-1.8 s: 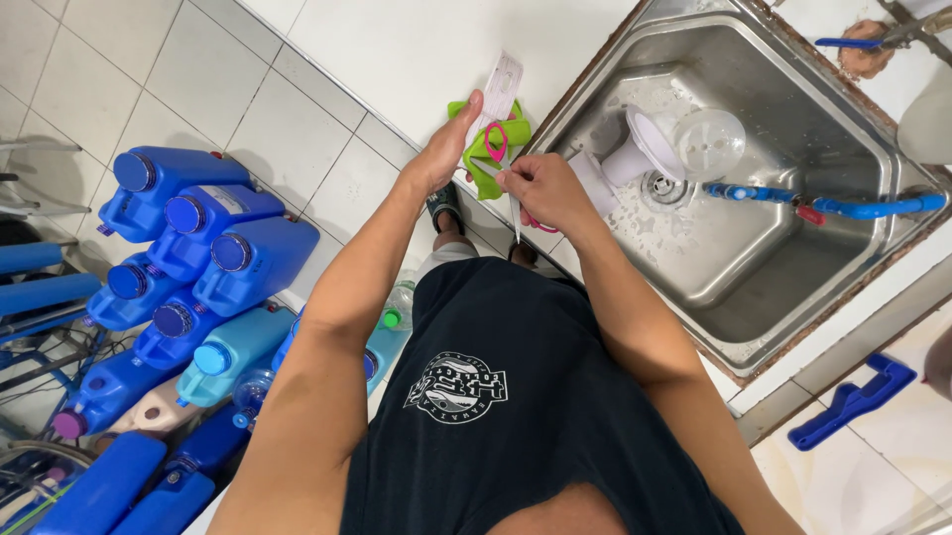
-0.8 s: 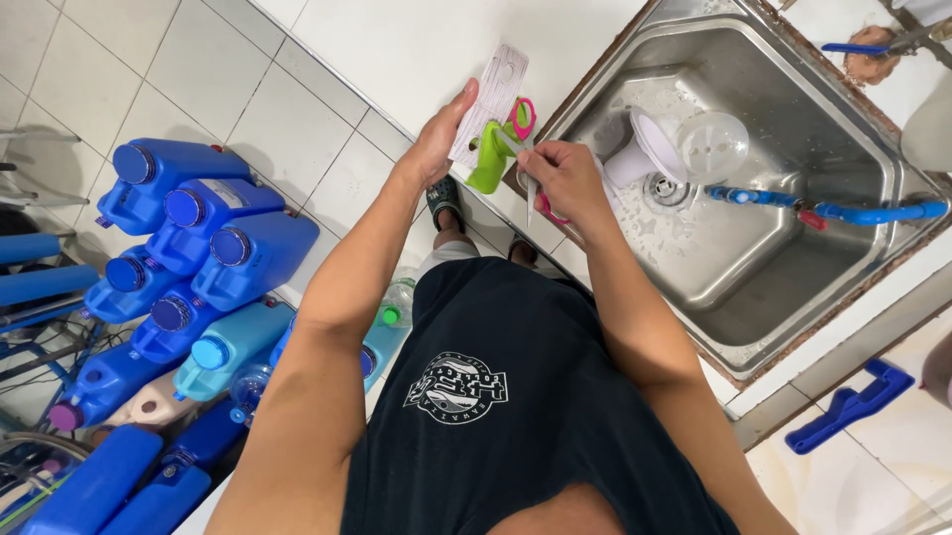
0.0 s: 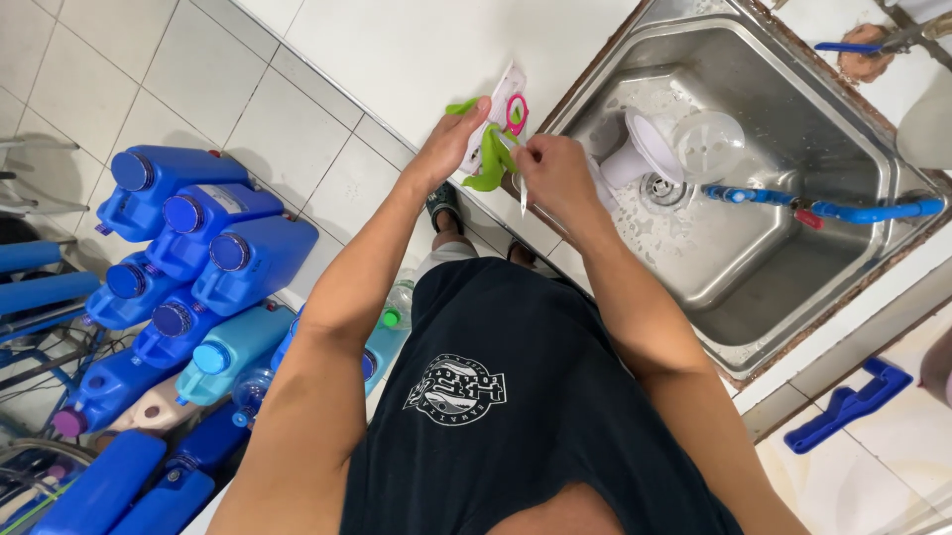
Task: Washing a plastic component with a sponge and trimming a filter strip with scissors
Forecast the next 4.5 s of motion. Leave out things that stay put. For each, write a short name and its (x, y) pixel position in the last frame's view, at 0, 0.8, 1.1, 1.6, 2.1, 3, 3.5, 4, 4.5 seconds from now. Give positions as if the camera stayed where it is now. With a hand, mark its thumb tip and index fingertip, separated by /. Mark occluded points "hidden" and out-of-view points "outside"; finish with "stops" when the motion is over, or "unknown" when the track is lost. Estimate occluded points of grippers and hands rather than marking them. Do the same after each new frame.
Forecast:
white slotted plastic plate: (492, 117) (498, 115) (489, 112) (492, 118) (493, 128) (502, 130) (504, 136) (492, 125) (483, 127)
pink-handled scissors: (521, 158) (516, 166) (528, 156) (518, 171) (520, 172) stops
left hand: (487, 97)/(507, 131) (507, 102)/(511, 125) (491, 84)/(496, 116) (496, 90)/(502, 120) (496, 104)/(501, 133) (504, 115)/(506, 151) (507, 110)/(509, 151) (493, 102)/(504, 136) (483, 103)/(491, 133)
right hand: (514, 153)/(524, 179) (513, 161)/(518, 179) (526, 153)/(524, 170) (518, 163)/(515, 179) (515, 171)/(520, 191) (523, 179)/(522, 201) (527, 177)/(526, 195) (524, 179)/(524, 198) (518, 173)/(519, 191)

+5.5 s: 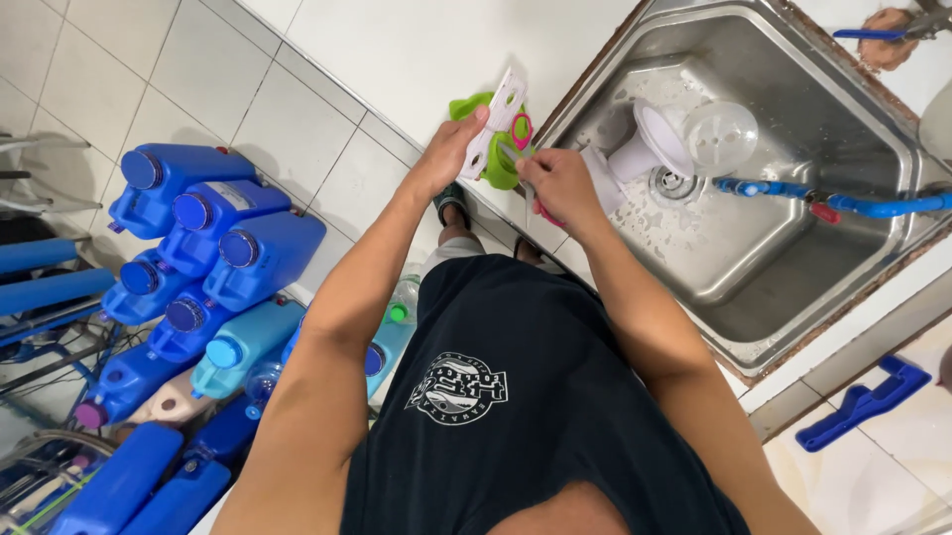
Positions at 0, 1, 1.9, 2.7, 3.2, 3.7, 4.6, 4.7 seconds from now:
left hand: (497, 102)/(496, 148) (498, 109)/(495, 152) (498, 112)/(500, 159) (479, 93)/(488, 136) (483, 91)/(494, 135) (482, 107)/(488, 145) (494, 107)/(492, 151) (491, 111)/(488, 152)

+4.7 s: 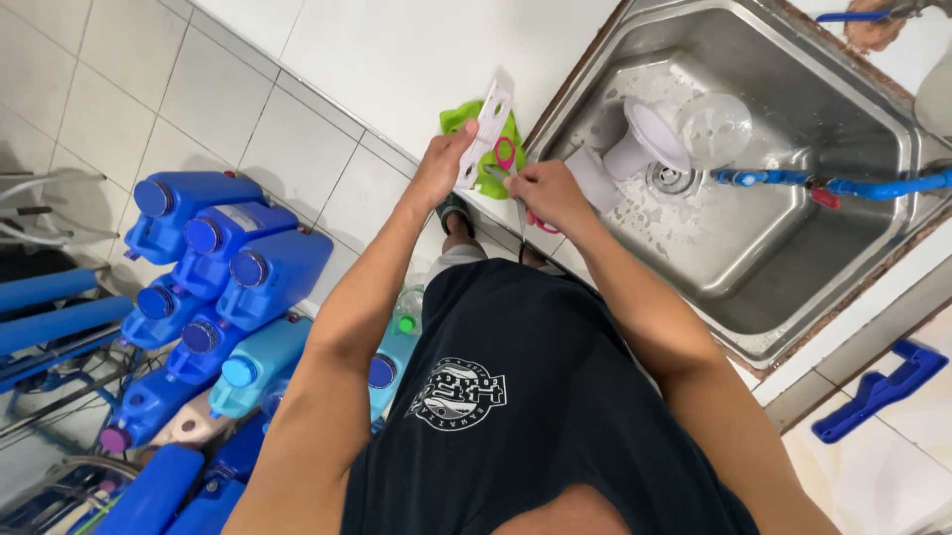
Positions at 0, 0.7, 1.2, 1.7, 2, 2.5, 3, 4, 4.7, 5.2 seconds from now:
white slotted plastic plate: (485, 132) (484, 134) (482, 125) (483, 122) (484, 118) (433, 103) (403, 105) (380, 64) (403, 51) (409, 65)
pink-handled scissors: (518, 186) (516, 192) (515, 192) (504, 186) (504, 180) (523, 82) (578, 63) (533, 14) stops
lime green cleaning cloth: (492, 150) (492, 152) (493, 149) (493, 142) (494, 143) (483, 127) (477, 115) (510, 96) (493, 102) (478, 115)
left hand: (480, 116)/(480, 157) (491, 113)/(502, 139) (483, 114)/(497, 137) (485, 121)/(494, 135) (473, 109)/(489, 144) (419, 95)/(447, 118) (366, 91)/(438, 106) (331, 58)/(430, 70) (366, 43)/(439, 48) (393, 55)/(430, 78)
right hand: (513, 178)/(511, 192) (510, 183)/(507, 197) (511, 184)/(508, 202) (497, 183)/(510, 202) (494, 175)/(514, 198) (526, 79)/(533, 101) (572, 73)/(591, 77) (555, 100)/(559, 88) (507, 82)/(511, 81) (493, 73)/(493, 63)

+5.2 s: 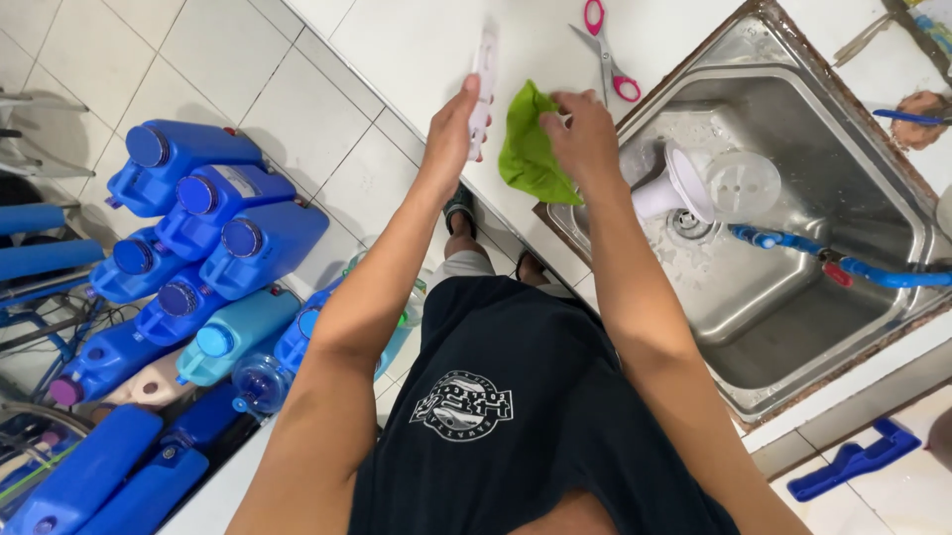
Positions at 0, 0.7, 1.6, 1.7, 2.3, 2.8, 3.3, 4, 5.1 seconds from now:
white slotted plastic plate: (482, 92) (498, 81) (500, 104) (509, 113) (542, 140) (544, 142) (536, 136) (545, 136) (535, 140)
pink-handled scissors: (605, 56) (589, 73) (572, 178) (570, 179) (569, 186) (574, 194) (578, 196) (575, 183) (581, 203)
lime green cleaning cloth: (534, 149) (533, 141) (537, 147) (538, 148) (549, 167) (552, 170) (560, 172) (556, 169) (562, 175)
left hand: (472, 83)/(497, 106) (489, 63)/(514, 92) (486, 88)/(513, 103) (498, 97)/(516, 114) (536, 127)/(550, 155) (545, 126)/(546, 155) (534, 115)/(537, 145) (547, 126)/(544, 146) (530, 117)/(532, 144)
right hand: (554, 108)/(554, 97) (590, 89)/(596, 83) (560, 171)/(563, 175) (561, 170)/(562, 175) (559, 178)/(564, 195) (561, 180)/(567, 195) (568, 179)/(572, 188) (560, 173)/(568, 187) (568, 182)/(574, 194)

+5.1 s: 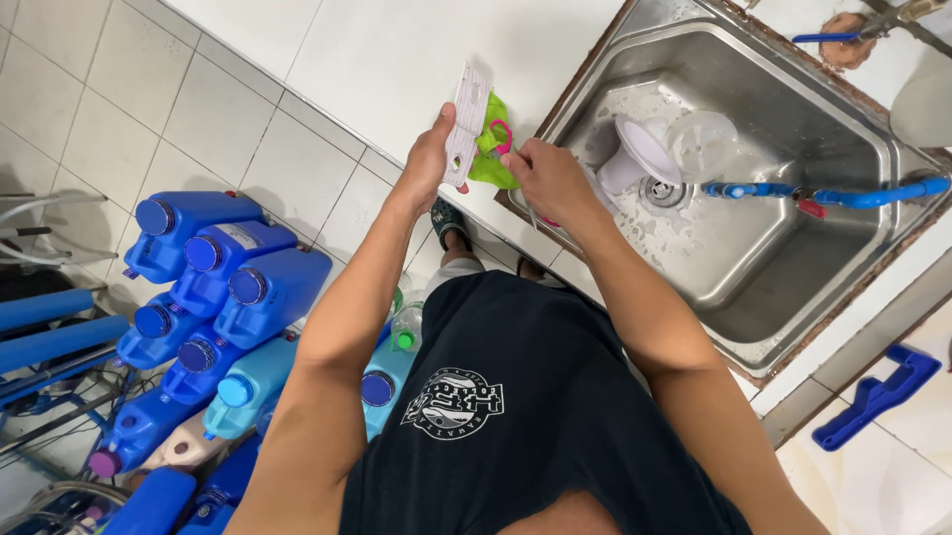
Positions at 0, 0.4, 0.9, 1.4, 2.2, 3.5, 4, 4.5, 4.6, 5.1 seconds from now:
left hand: (452, 100)/(471, 131) (456, 103)/(473, 134) (465, 115)/(478, 142) (469, 112)/(485, 145) (456, 113)/(471, 143) (468, 117)/(481, 143) (462, 107)/(484, 141) (468, 113)/(492, 143) (470, 113)/(490, 144) (467, 119)/(483, 146)
right hand: (507, 157)/(519, 170) (497, 161)/(511, 171) (492, 165)/(512, 174) (493, 172)/(512, 180) (499, 162)/(511, 177) (493, 173)/(509, 183) (486, 178)/(504, 190) (498, 158)/(512, 172) (495, 167)/(511, 175) (494, 173)/(511, 187)

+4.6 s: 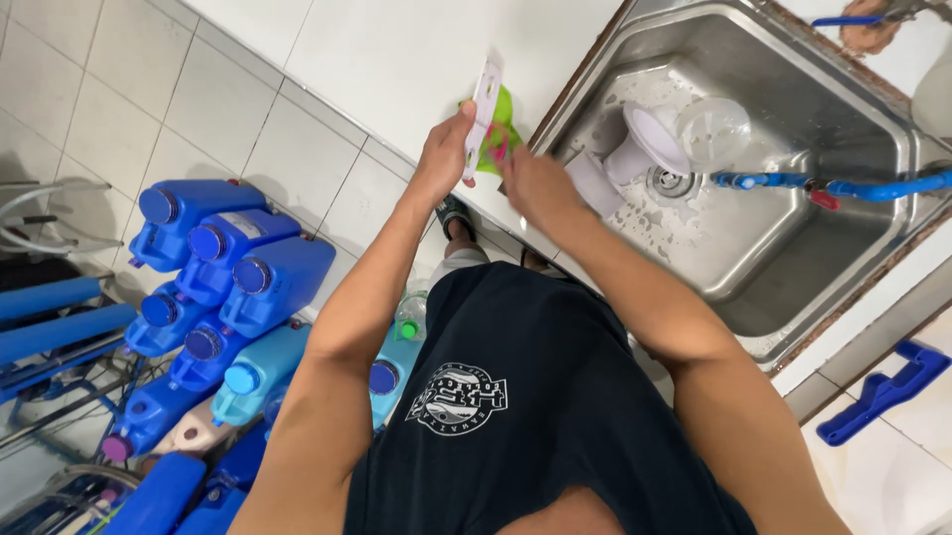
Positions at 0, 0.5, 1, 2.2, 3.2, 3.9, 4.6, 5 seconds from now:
white slotted plastic plate: (482, 117) (482, 121) (442, 94) (413, 199) (389, 155) (487, 147) (484, 75) (470, 101)
pink-handled scissors: (512, 171) (513, 166) (520, 178) (516, 156) (501, 159) (552, 94) (600, 23) (565, 57)
lime green cleaning cloth: (498, 132) (497, 132) (482, 134) (482, 134) (482, 134) (516, 104) (549, 56) (528, 62)
left hand: (473, 100)/(494, 132) (470, 107)/(487, 135) (437, 87)/(453, 107) (383, 157)/(436, 178) (371, 145)/(401, 129) (483, 111)/(506, 100) (464, 47)/(499, 64) (445, 68)/(492, 83)
right hand: (499, 156)/(515, 165) (498, 162)/(515, 177) (506, 163)/(514, 183) (483, 169)/(490, 162) (493, 166)/(511, 169) (504, 103)/(513, 114) (564, 12)/(571, 50) (524, 52)/(536, 59)

